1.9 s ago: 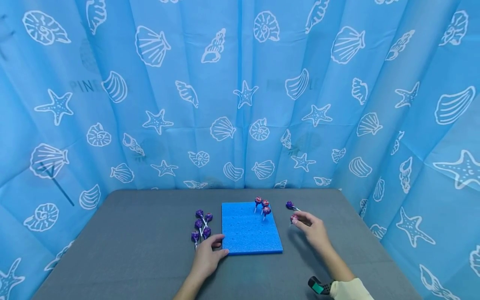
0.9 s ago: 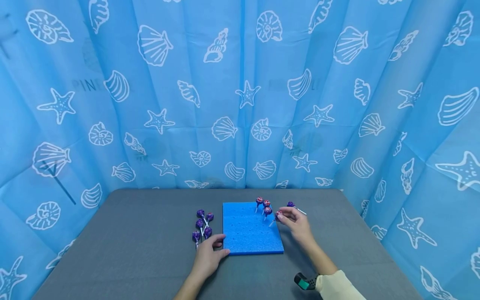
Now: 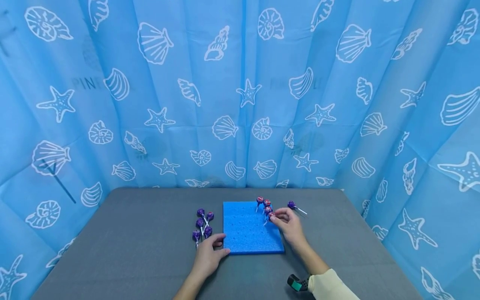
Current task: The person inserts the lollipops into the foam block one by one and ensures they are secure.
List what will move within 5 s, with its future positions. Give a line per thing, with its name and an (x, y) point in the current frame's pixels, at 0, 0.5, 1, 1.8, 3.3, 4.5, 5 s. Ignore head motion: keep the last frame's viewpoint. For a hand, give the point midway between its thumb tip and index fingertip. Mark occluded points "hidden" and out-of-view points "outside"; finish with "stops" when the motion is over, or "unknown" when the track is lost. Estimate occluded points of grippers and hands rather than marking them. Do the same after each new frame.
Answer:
right hand: (278, 216) (275, 216) (273, 217) (273, 216) (290, 200) (297, 203) (297, 204)

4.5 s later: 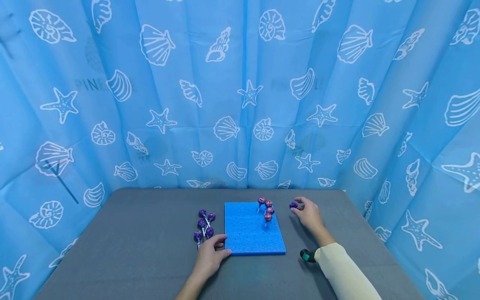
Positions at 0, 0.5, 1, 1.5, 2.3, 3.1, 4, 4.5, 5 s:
purple lollipop: (294, 205) (295, 205) (295, 206) (293, 209) (291, 215) (290, 216) (285, 215) (278, 220) (276, 220)
right hand: (299, 204) (298, 205) (296, 204) (295, 208) (295, 216) (293, 214) (290, 214) (283, 217) (282, 218)

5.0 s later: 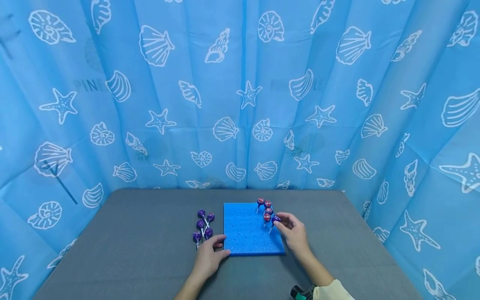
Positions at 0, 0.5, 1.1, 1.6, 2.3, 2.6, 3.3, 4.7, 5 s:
left hand: (233, 245) (233, 245) (233, 245) (233, 245) (233, 244) (233, 245) (232, 243) (214, 208) (208, 205)
right hand: (281, 218) (279, 220) (277, 224) (279, 224) (289, 219) (283, 228) (281, 232) stops

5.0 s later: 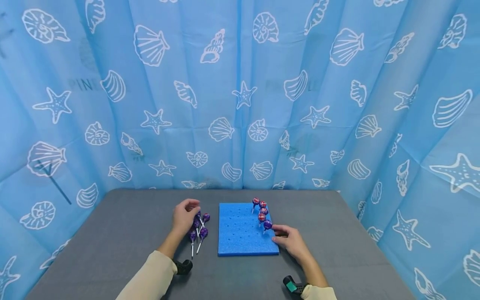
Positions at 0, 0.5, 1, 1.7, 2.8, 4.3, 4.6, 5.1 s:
purple and pink lollipop: (198, 214) (197, 214) (197, 213) (198, 213) (196, 200) (222, 201) (226, 200) (231, 200)
left hand: (203, 205) (199, 209) (200, 211) (202, 213) (200, 198) (226, 200) (230, 200) (237, 200)

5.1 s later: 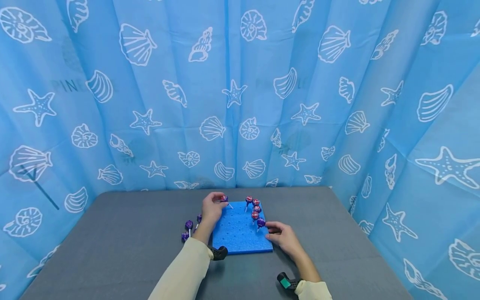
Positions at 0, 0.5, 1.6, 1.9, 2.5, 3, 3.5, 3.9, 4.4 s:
purple and pink lollipop: (199, 219) (199, 219) hidden hidden hidden (200, 218) (201, 217) (202, 216) (202, 209)
left hand: (230, 200) (237, 199) (229, 204) (227, 208) (210, 212) (207, 216) (209, 217) (210, 217) (210, 207)

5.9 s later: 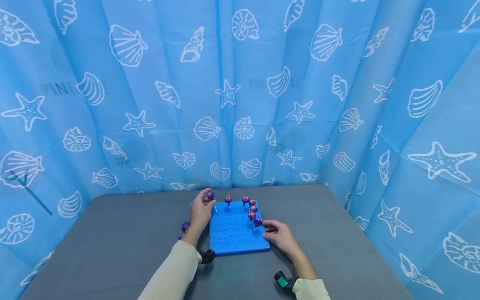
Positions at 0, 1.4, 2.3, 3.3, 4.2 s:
purple and pink lollipop: (211, 197) (219, 198) stops
left hand: (217, 194) (225, 198) (225, 200) (212, 195) (201, 213)

